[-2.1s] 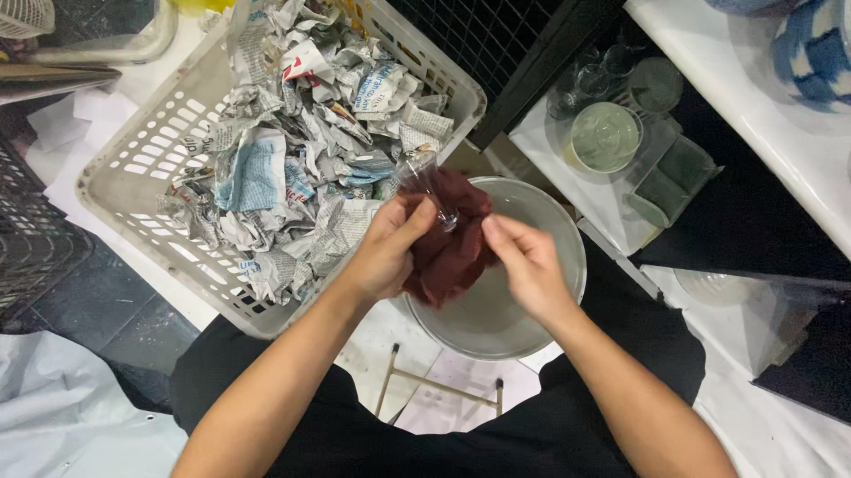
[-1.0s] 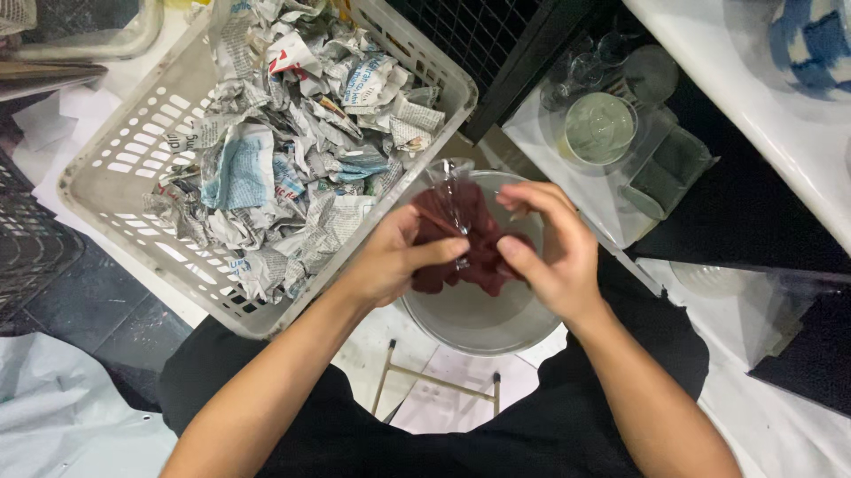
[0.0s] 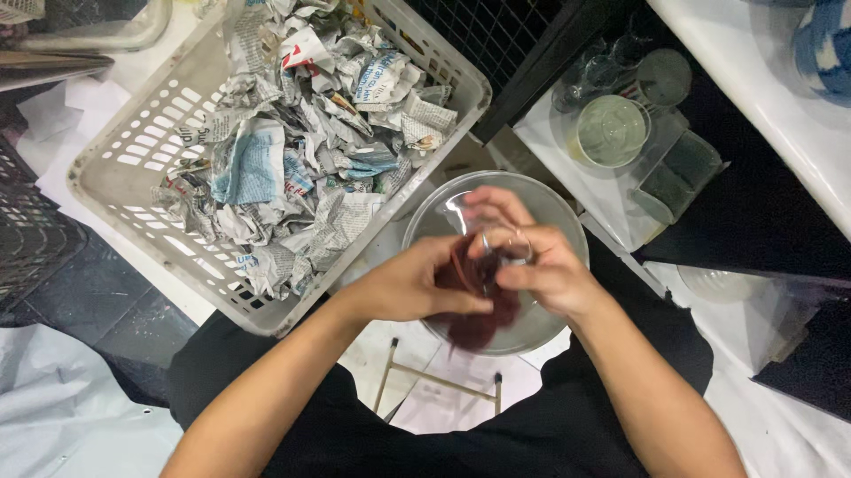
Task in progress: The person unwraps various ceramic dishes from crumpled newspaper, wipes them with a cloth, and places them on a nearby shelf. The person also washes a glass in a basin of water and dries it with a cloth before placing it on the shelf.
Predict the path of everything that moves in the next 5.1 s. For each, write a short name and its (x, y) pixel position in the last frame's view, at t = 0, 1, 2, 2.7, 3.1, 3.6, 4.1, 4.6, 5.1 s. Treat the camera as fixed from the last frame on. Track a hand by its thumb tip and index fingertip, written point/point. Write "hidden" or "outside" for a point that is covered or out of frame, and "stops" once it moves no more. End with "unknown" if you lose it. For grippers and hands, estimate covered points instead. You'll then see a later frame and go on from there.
maroon cloth: (473, 299) (462, 249) (461, 217) (444, 214) (427, 197) (447, 241) (445, 244) (452, 253) (442, 233)
small clear stemmed glass: (499, 255) (486, 239) (439, 207) (436, 224) (494, 198) (479, 232) (473, 240) (475, 242) (470, 231)
left hand: (481, 311)/(495, 273) (480, 271)/(466, 241) (439, 196)/(479, 187) (432, 221)/(467, 197) (411, 189)/(437, 167) (462, 258)/(476, 204) (457, 260)/(477, 226) (470, 262)/(487, 224) (467, 267)/(480, 202)
right hand: (504, 283)/(479, 260) (486, 257)/(487, 228) (475, 254)/(484, 237) (488, 242)/(464, 263) (537, 232)/(528, 228) (510, 259)/(523, 248) (505, 270)/(521, 246) (494, 260)/(503, 252) (486, 236)/(511, 222)

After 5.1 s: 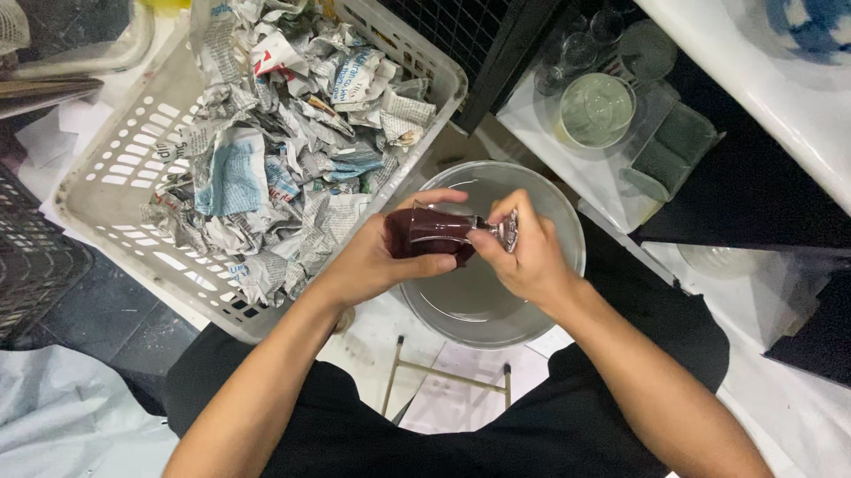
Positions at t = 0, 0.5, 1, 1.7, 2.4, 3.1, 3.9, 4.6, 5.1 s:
maroon cloth: (425, 235) (425, 226) (415, 228) (425, 236) (433, 262) (448, 256) outside outside outside
small clear stemmed glass: (455, 231) (454, 219) (447, 226) (450, 217) (452, 228) (509, 225) outside outside hidden
left hand: (452, 267)/(462, 201) (448, 236)/(460, 198) (443, 261)/(449, 191) (443, 230)/(451, 207) (417, 201)/(457, 223) (446, 236)/(463, 198) outside outside outside
right hand: (472, 234)/(498, 219) (465, 261)/(489, 186) (471, 248)/(474, 231) (460, 240)/(459, 200) (473, 255)/(464, 216) (508, 259)/(517, 219) outside outside outside

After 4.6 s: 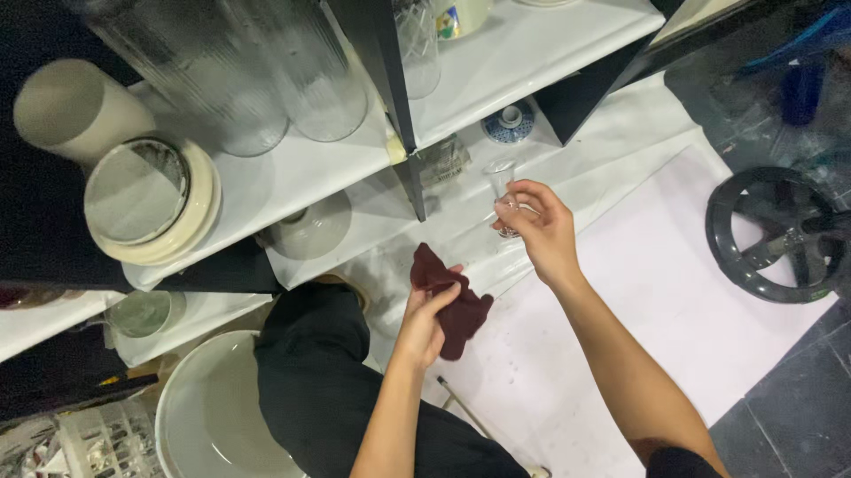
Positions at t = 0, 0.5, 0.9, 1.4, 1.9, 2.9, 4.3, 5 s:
maroon cloth: (449, 300) (467, 305) (469, 296) (462, 295) (366, 352) outside outside outside
small clear glass: hidden hidden hidden hidden hidden hidden (214, 458) (254, 442)
left hand: (457, 287)/(446, 260) (478, 292)/(473, 272) (480, 279)/(475, 260) (474, 277)/(469, 260) (362, 376)/(336, 336) outside outside outside
right hand: (501, 209)/(507, 188) (477, 152)/(481, 120) (475, 162)/(477, 151) (460, 122)/(462, 111) (377, 278)/(366, 287) (94, 372)/(70, 340) (269, 428)/(265, 404) (294, 419)/(282, 400)

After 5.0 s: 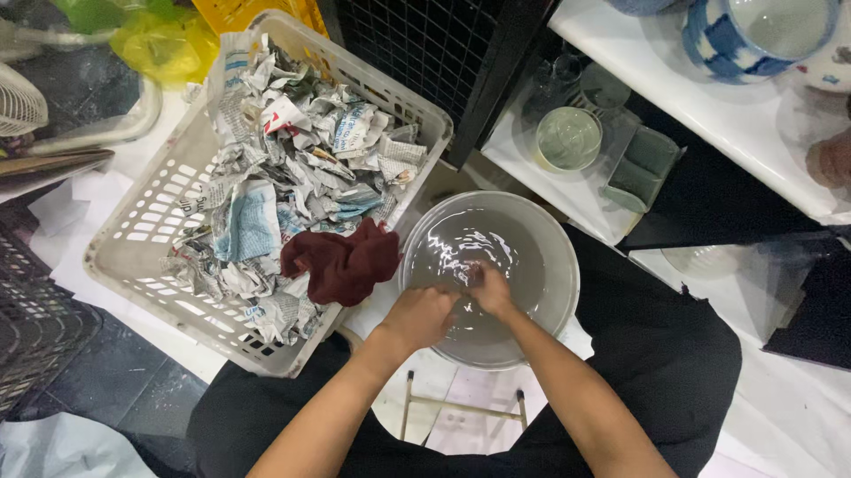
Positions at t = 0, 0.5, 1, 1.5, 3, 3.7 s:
small clear glass: (460, 279) (461, 276) (463, 283) (459, 278) (466, 299) (462, 282)
left hand: (451, 320)/(452, 303) (448, 326)/(445, 309) (450, 326)/(444, 308) (447, 324)/(444, 306) (446, 322)/(444, 305) (453, 308)/(439, 292)
right hand: (468, 290)/(473, 268) (462, 268)/(475, 249) (466, 289)/(482, 270) (464, 267)/(473, 247) (474, 294)/(480, 293) (474, 267)/(484, 259)

